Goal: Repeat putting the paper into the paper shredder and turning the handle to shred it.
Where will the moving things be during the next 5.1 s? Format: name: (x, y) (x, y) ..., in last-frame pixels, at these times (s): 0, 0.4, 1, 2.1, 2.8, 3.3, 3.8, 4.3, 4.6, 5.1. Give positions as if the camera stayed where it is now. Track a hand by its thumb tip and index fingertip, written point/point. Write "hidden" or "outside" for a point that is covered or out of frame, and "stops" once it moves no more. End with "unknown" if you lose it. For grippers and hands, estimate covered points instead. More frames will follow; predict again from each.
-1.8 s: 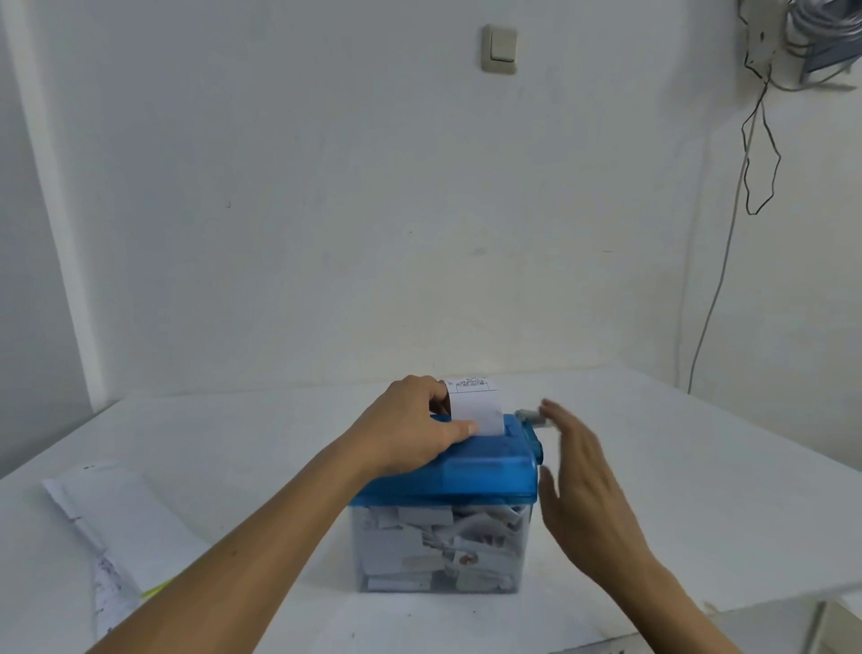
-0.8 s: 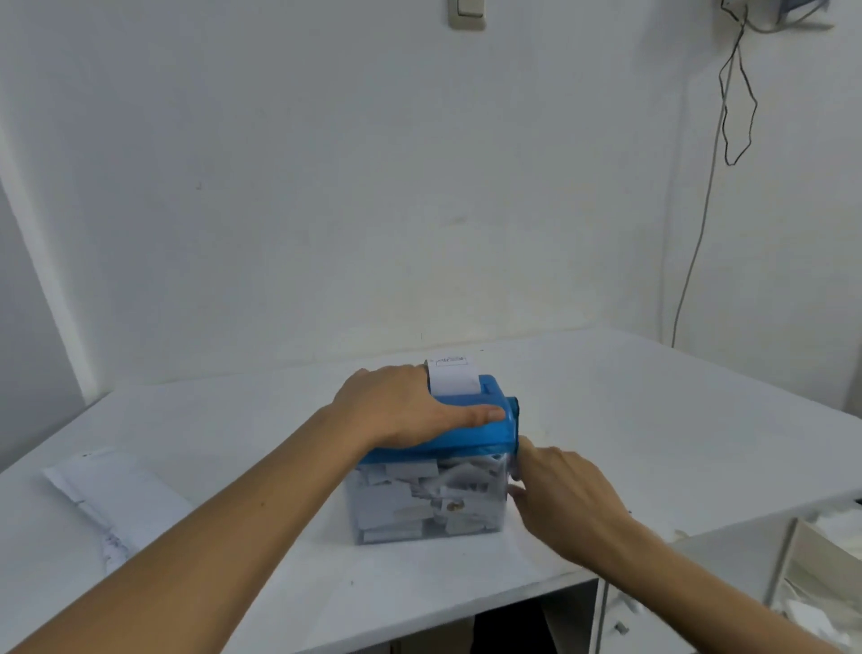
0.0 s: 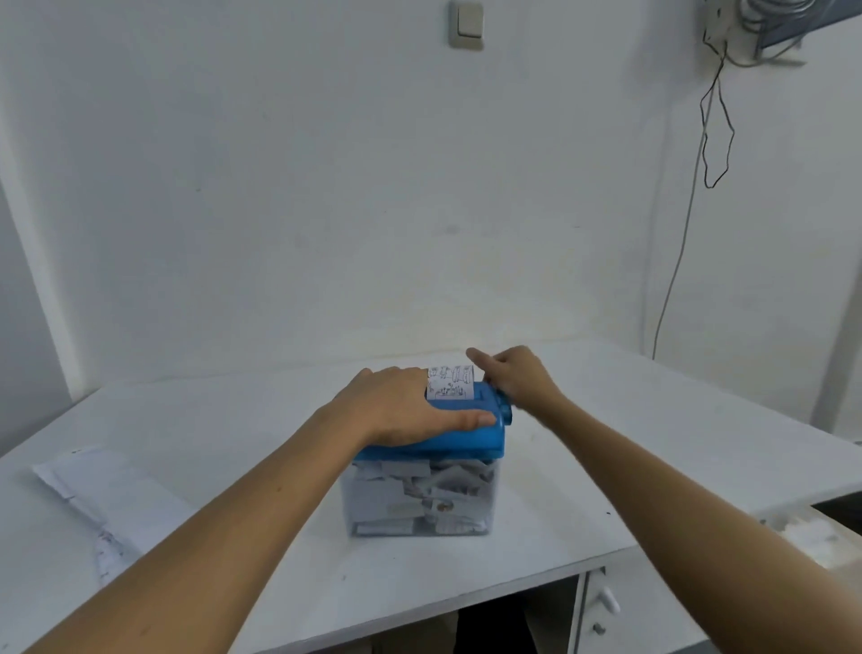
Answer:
left hand: (501, 410)/(452, 399) (493, 434)/(453, 412) (496, 438)/(457, 408) (485, 437)/(451, 406) (485, 437)/(457, 394) (485, 437)/(454, 397) (482, 439)/(444, 408) (471, 433)/(448, 397) (473, 432)/(449, 396) (466, 439)/(441, 395)
right hand: (466, 351)/(490, 389) (506, 401)/(504, 433) (501, 351)/(536, 388) (521, 427)/(525, 482) (501, 404)/(500, 430) (524, 453)/(523, 496) (496, 347)/(501, 371) (510, 414)/(503, 435) (509, 443)/(512, 483) (498, 329)/(501, 365)

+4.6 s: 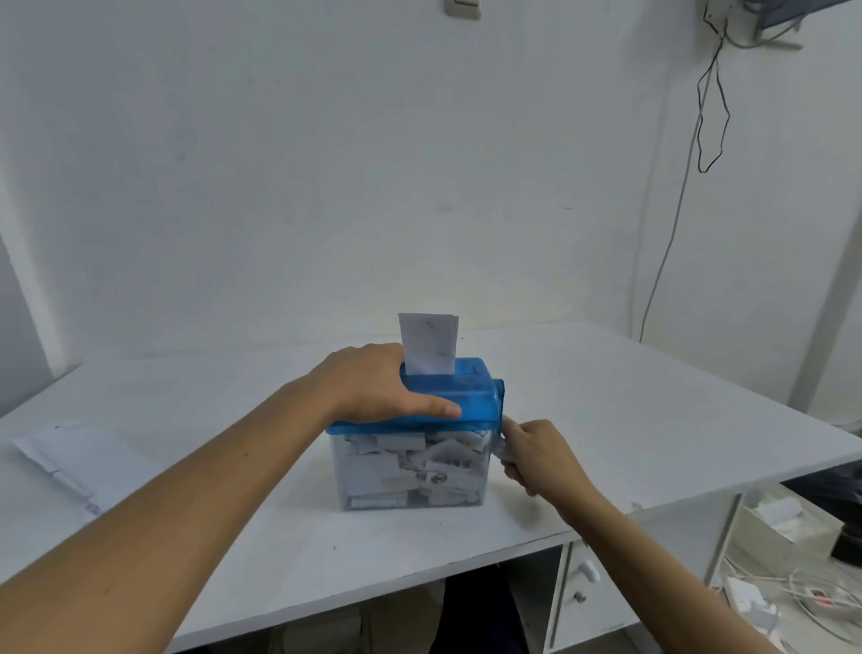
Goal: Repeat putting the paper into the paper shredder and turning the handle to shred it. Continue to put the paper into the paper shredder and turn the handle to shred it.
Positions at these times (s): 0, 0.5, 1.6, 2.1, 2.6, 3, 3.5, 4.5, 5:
left hand: (463, 406)/(439, 372) (455, 413)/(431, 372) (457, 413)/(431, 364) (453, 415)/(429, 357) (456, 409)/(423, 356) (460, 402)/(430, 369) (376, 329)/(384, 323) (132, 511)/(116, 499) (132, 511)/(115, 496)
right hand: (497, 419)/(499, 457) (489, 305)/(492, 342) (512, 411)/(525, 439) (504, 305)/(508, 325) (493, 424)/(490, 432) (499, 380)/(488, 382) (382, 313)/(377, 321) (152, 501)/(186, 471) (159, 494)/(178, 460)

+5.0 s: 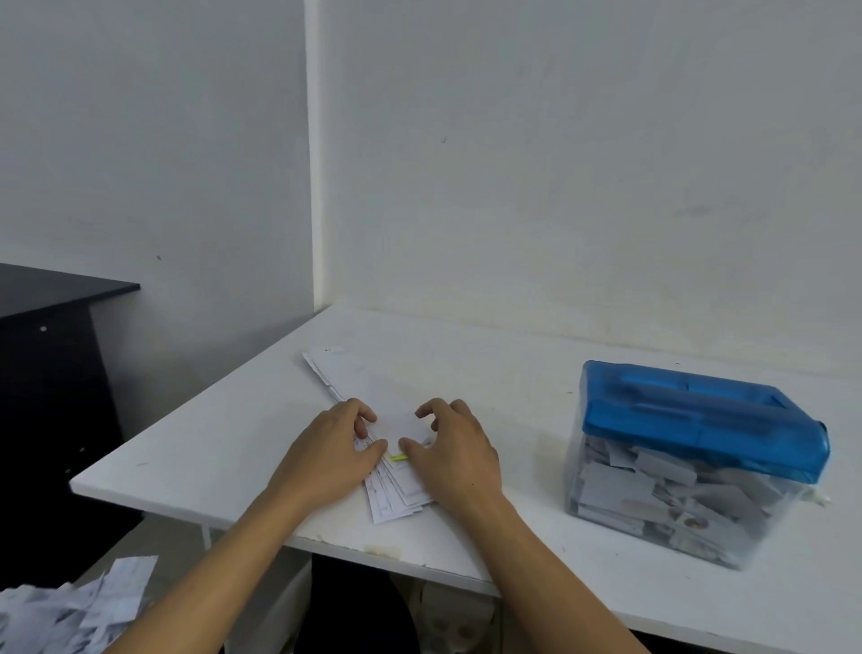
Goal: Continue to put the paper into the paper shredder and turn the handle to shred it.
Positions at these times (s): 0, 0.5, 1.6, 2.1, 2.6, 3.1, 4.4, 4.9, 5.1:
white paper strips with blue print: (370, 394) (370, 400) (388, 396) (391, 390) (392, 384) (398, 397) (514, 288) (725, 289) (748, 339)
left hand: (383, 439)/(372, 421) (383, 437)/(373, 418) (376, 416)/(362, 434) (397, 400)/(390, 425) (398, 398)/(410, 415) (372, 420)/(362, 450) (528, 252)/(534, 268) (704, 288)/(699, 267) (719, 351)/(722, 328)
right hand: (405, 432)/(419, 407) (407, 436)/(423, 420) (432, 413)/(432, 400) (421, 409)/(430, 400) (426, 412)/(426, 403) (436, 418)/(435, 395) (526, 286)/(514, 280) (741, 290)/(728, 275) (760, 354)/(744, 337)

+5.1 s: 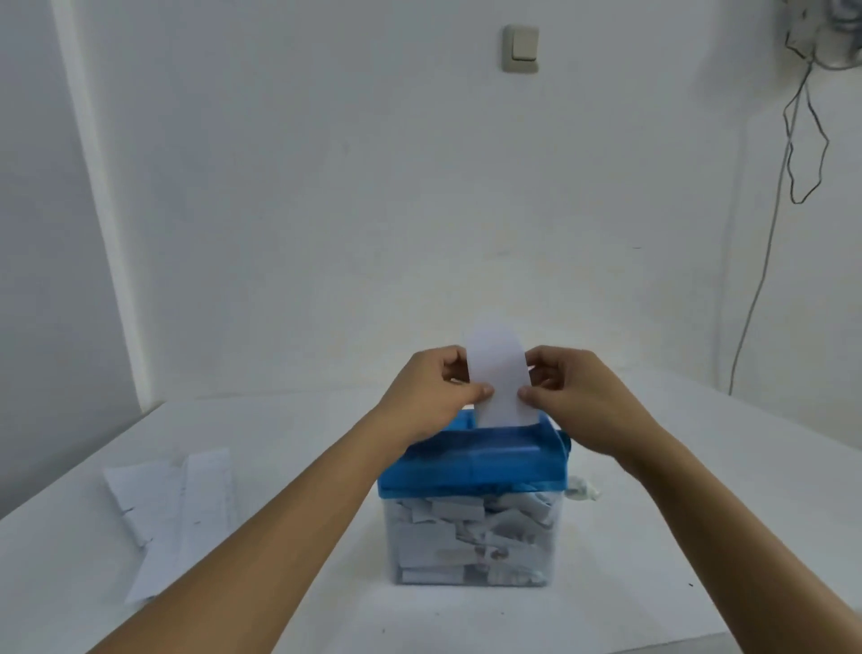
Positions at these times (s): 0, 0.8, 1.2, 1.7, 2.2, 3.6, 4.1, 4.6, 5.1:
hand-crank paper shredder with blue lid: (473, 495) (473, 495) (473, 495) (475, 500) (475, 507) stops
white paper strips with blue print: (498, 373) (486, 395) (490, 403) (511, 413) (512, 432) stops
left hand: (487, 387)/(488, 364) (489, 413)/(487, 397) (486, 417)/(485, 404) (490, 419)/(483, 422) (546, 456)/(481, 421) (549, 479)/(484, 443) (547, 479)/(495, 431) (548, 480)/(499, 435) (552, 481)/(504, 431)
right hand: (516, 383)/(504, 370) (528, 399)/(516, 387) (604, 470)/(561, 429) (545, 517)/(550, 495) (541, 517)/(555, 512) (571, 499)/(571, 574) (543, 421)/(610, 472) (524, 402)/(562, 428) (576, 495)/(577, 541)

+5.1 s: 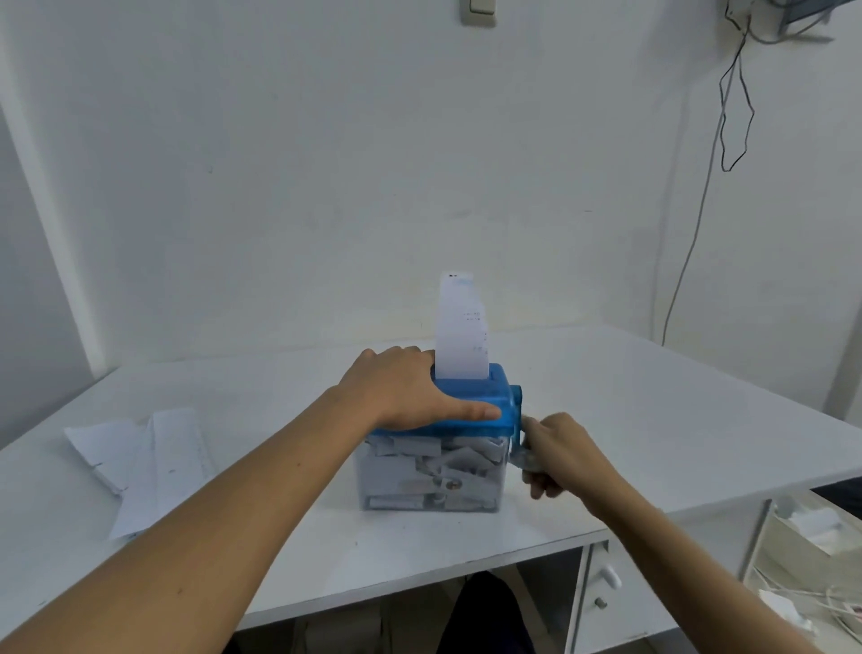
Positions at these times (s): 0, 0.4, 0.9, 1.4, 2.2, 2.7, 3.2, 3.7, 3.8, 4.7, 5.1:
right hand: (521, 424)/(521, 460) (510, 316)/(525, 351) (510, 393)/(505, 414) (535, 419)/(532, 473) (496, 345)/(511, 381) (512, 429)/(522, 449) (541, 396)/(552, 453) (502, 321)/(514, 350) (497, 346)/(506, 369) (535, 369)/(546, 407) (517, 316)/(522, 347)

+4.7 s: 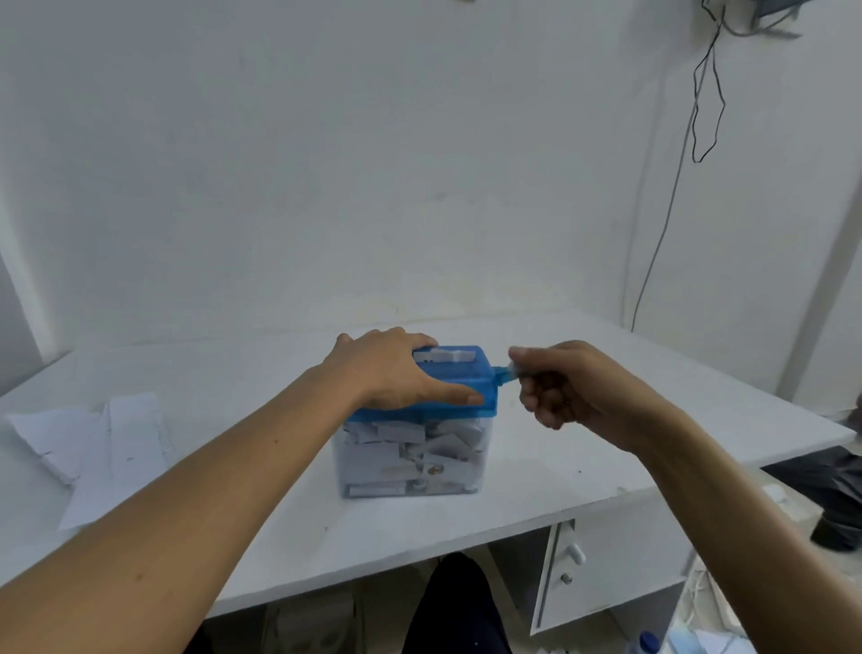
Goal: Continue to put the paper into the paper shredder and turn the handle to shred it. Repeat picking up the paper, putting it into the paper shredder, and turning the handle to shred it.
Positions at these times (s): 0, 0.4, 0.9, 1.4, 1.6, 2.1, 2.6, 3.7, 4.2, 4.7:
hand-crank paper shredder with blue lid: (415, 419) (416, 420) (416, 420) (418, 419) (418, 421) (419, 418) (413, 416) (432, 408) stops
long white paper strip: (137, 445) (137, 445) (137, 445) (137, 445) (137, 445) (137, 445) (137, 445) (137, 445) (117, 458) (119, 447)
left hand: (482, 391)/(441, 347) (477, 390)/(440, 346) (477, 392)/(438, 344) (477, 392)/(438, 345) (479, 392)/(437, 345) (478, 389)/(439, 342) (478, 363)/(435, 335) (139, 404)/(152, 407) (106, 485)/(54, 515) (109, 457)/(115, 473)
right hand: (509, 352)/(519, 389) (493, 298)/(497, 330) (481, 316)/(484, 346) (493, 417)/(500, 426) (503, 426)/(514, 457) (487, 308)/(488, 343) (484, 368)/(479, 372) (172, 400)/(185, 403) (158, 479)/(195, 453) (161, 452)/(160, 451)

